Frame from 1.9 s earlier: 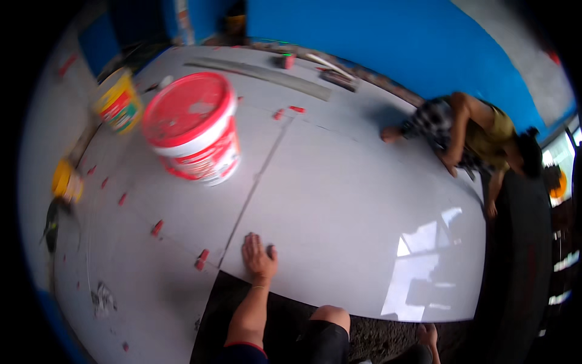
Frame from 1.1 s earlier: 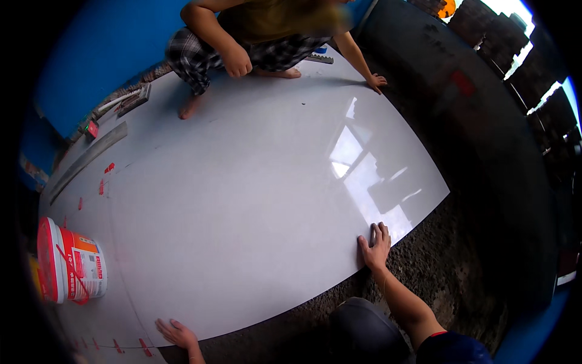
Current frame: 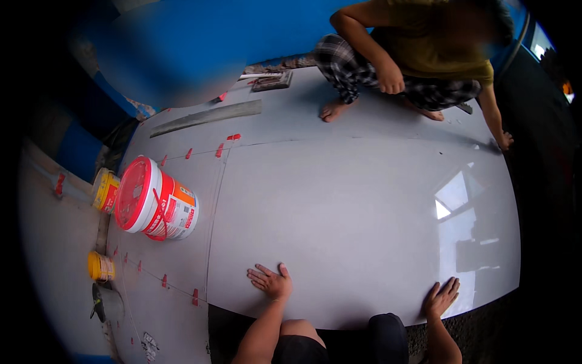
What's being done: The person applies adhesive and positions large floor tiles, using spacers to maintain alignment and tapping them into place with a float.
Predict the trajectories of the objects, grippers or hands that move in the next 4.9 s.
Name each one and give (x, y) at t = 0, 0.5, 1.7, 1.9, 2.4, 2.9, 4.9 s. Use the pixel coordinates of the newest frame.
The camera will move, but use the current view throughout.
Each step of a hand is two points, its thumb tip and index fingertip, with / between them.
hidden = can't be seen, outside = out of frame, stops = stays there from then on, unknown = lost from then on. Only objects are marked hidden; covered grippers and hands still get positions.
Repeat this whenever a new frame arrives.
rubber tapping float with white handle: (271, 81) (271, 81) (271, 81) (271, 81) (269, 84) (289, 89) (391, 246)
right hand: (439, 285)/(456, 278) (436, 293)/(454, 285) (297, 143)/(301, 143) (256, 96)/(259, 100) (260, 83)/(260, 82) (275, 82)/(277, 86) (258, 318)/(261, 310)

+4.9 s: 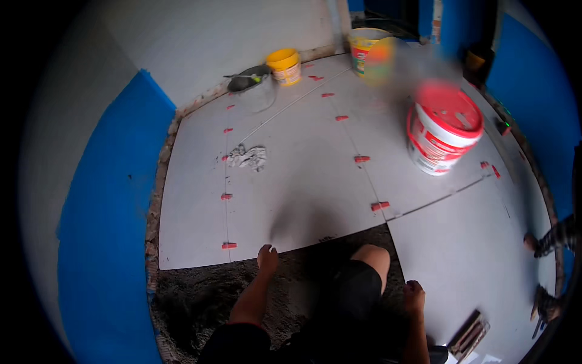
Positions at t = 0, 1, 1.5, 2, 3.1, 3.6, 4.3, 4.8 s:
crumpled grey-white rag: (247, 157) hidden hidden hidden (483, 242) (489, 298) hidden outside
right hand: (406, 283)/(408, 280) (424, 329)/(426, 329) (440, 348)/(444, 346) (449, 357)/(451, 354) outside (493, 290)/(502, 289) unknown

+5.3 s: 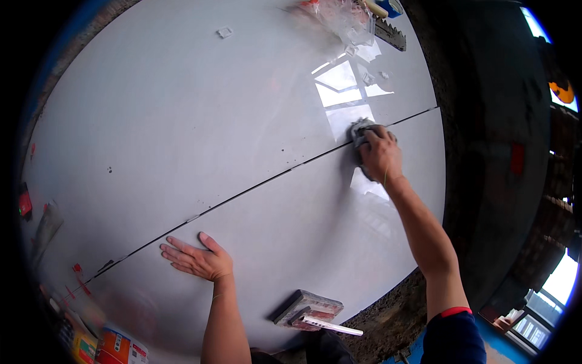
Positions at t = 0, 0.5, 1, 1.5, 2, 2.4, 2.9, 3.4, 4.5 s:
rubber tapping float with white handle: (308, 311) (308, 311) (301, 309) (454, 270) (484, 218) (473, 203) (403, 254) (323, 254) outside
crumpled grey-white rag: (366, 136) (302, 24) (279, 18) stops
left hand: (202, 234)/(168, 239) (200, 232)/(168, 238) (197, 228)/(164, 234) (192, 226)/(162, 232) (190, 227)/(161, 232) (196, 230)/(166, 235) (208, 233)/(174, 238) (225, 232)/(186, 230) (196, 344)/(185, 351)
right hand: (365, 148)/(365, 135) (357, 137)/(386, 94) (322, 332)/(328, 328) (436, 310)/(415, 307) (463, 259)/(442, 264) (467, 246)/(450, 256) (418, 297)/(403, 304) (352, 256)/(352, 262) (286, 355)/(301, 350)

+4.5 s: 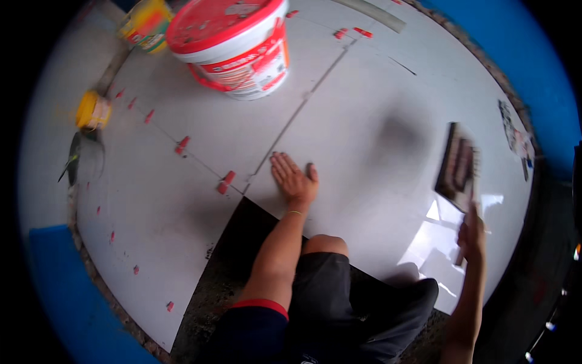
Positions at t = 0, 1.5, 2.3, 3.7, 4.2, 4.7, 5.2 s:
rubber tapping float with white handle: (458, 169) (416, 118) (451, 16) (507, 97) (526, 248) (487, 248) (502, 244)
left hand: (311, 166)/(282, 154) (307, 144)/(282, 134) (312, 147)/(288, 132) (299, 139)/(281, 125) (288, 128)/(270, 117) (437, 168)/(439, 149) (479, 171)/(480, 151)
right hand: (476, 207)/(468, 228) (435, 145)/(429, 166) (480, 122)/(464, 142) (486, 169)/(469, 187) (487, 267)/(472, 275) (455, 266)/(440, 274) (479, 277)/(468, 277)

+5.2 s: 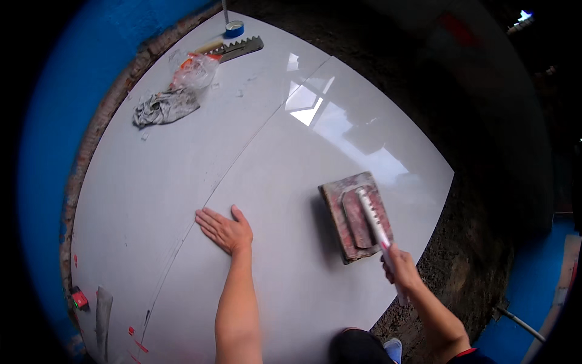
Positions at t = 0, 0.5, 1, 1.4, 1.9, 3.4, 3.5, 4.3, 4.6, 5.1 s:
rubber tapping float with white handle: (356, 217) (398, 173) (380, 142) (403, 117) (381, 118) (412, 123) (378, 129) (390, 91) (308, 190) (345, 253)
left hand: (232, 208)/(202, 210) (225, 204)/(199, 204) (224, 209)/(198, 206) (224, 208)/(200, 207) (227, 207)/(200, 205) (226, 210)/(199, 208) (226, 210)/(200, 207) (232, 207)/(203, 208) (234, 202)/(204, 203) (296, 337)/(274, 347)
right hand: (393, 244)/(386, 264) (414, 186)/(405, 205) (395, 159)/(389, 183) (410, 153)/(398, 172) (388, 155)/(381, 178) (427, 151)/(416, 169) (402, 143)/(396, 164) (429, 144)/(415, 167) (332, 201)/(345, 219) (368, 268)/(372, 278)

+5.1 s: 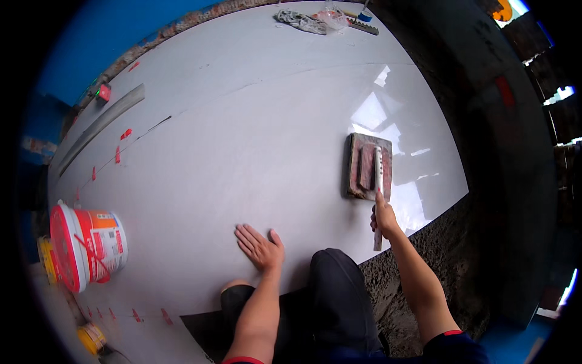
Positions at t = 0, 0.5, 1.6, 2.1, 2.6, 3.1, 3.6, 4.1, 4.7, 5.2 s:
rubber tapping float with white handle: (369, 167) (454, 195) (302, 202) (300, 157) (196, 196) (234, 176) (226, 243) (174, 213) (146, 191) (188, 201)
left hand: (271, 229)/(244, 223) (273, 247)/(245, 246) (236, 247)/(211, 230) (211, 274)/(185, 271) (202, 261)/(177, 259) (201, 268)/(179, 263) (204, 281)/(186, 276) (205, 281)/(187, 276) (204, 281)/(187, 276) (197, 274)/(176, 273)
right hand: (380, 192)/(375, 211) (457, 268)/(439, 275) (330, 215)/(344, 231) (373, 209)/(364, 220) (252, 214)/(273, 226) (257, 180)/(274, 193) (272, 256)/(292, 261) (201, 215)/(228, 219) (187, 203)/(205, 202) (210, 200)/(227, 208)

